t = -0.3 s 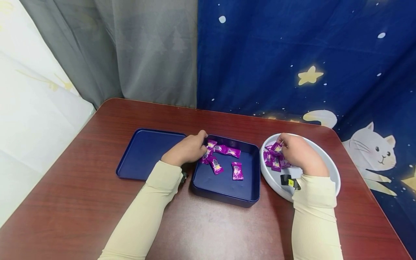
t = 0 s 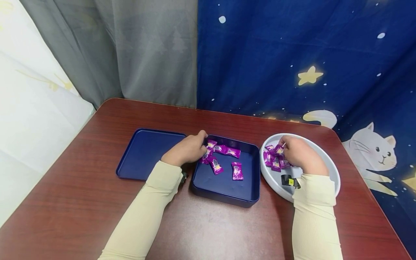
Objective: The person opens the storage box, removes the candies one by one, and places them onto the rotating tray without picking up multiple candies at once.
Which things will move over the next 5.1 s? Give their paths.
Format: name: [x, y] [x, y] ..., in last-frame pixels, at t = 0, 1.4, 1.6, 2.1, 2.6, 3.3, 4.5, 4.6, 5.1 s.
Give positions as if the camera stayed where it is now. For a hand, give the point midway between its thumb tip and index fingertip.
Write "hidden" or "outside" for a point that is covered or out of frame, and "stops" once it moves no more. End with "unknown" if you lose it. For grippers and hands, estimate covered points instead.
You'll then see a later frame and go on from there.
purple wrapped candy: [238, 171] [238, 171] [238, 171] [238, 171] [238, 171] [238, 171] [235, 170] [234, 168] [231, 165]
right hand: [279, 148] [273, 146] [269, 145] [253, 143] [239, 147] [227, 152] [229, 166] stops

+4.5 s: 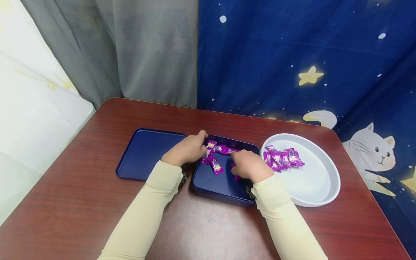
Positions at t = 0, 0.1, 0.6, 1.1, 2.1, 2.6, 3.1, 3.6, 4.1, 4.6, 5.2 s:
purple wrapped candy: [235, 170] [234, 168] [231, 165] [230, 162] [233, 156] [242, 151] [252, 148] [263, 146] [272, 146] [282, 149] [282, 152]
right hand: [229, 166] [228, 166] [227, 164] [226, 163] [229, 156] [237, 152] [248, 148] [260, 147] [270, 147] [279, 149] [280, 152]

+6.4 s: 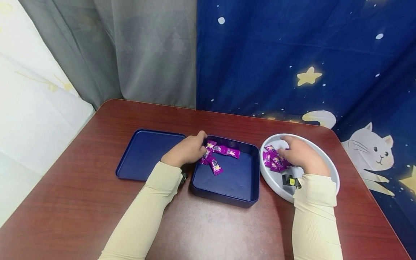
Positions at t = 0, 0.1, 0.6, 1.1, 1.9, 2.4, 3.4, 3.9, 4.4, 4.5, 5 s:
purple wrapped candy: [233, 153] [233, 153] [233, 153] [233, 153] [230, 155] [228, 156] [231, 165] [234, 162] [236, 159] [237, 157] [250, 151]
right hand: [276, 145] [276, 144] [261, 142] [235, 150] [221, 159] [222, 162] [228, 166] [231, 163] [233, 160] [234, 160] [247, 153]

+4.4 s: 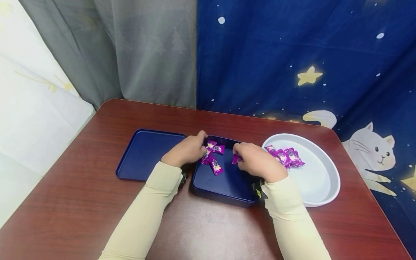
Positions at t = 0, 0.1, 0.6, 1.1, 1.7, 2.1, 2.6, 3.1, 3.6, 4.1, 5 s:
purple wrapped candy: [236, 159] [237, 157] [251, 151] [269, 150] [284, 149] [284, 151] [286, 155] stops
right hand: [233, 160] [234, 160] [248, 153] [265, 150] [280, 150] [281, 153] [281, 151] [278, 148] [263, 146] [236, 152] [215, 162]

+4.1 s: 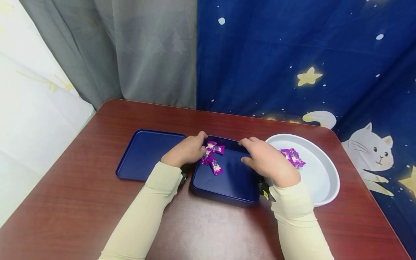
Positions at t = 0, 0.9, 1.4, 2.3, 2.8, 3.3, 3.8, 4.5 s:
purple wrapped candy: [216, 168] [216, 168] [216, 167] [221, 168] [223, 167] [229, 163] [235, 160] [250, 153]
right hand: [236, 153] [215, 162] [211, 170] [220, 173] [220, 170] [226, 164] [233, 161] [248, 155]

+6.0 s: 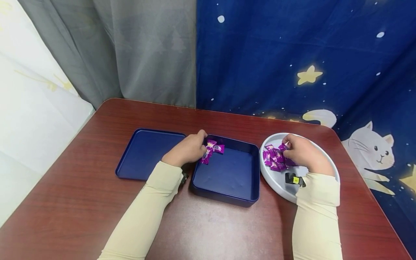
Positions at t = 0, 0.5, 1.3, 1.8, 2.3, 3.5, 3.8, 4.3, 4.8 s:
purple wrapped candy: [219, 149] [219, 149] [219, 149] [219, 149] [219, 149] [219, 149] [219, 149] [218, 151] [225, 162]
right hand: [281, 149] [283, 149] [282, 147] [274, 143] [259, 142] [213, 154] [212, 155] [215, 158] [222, 165]

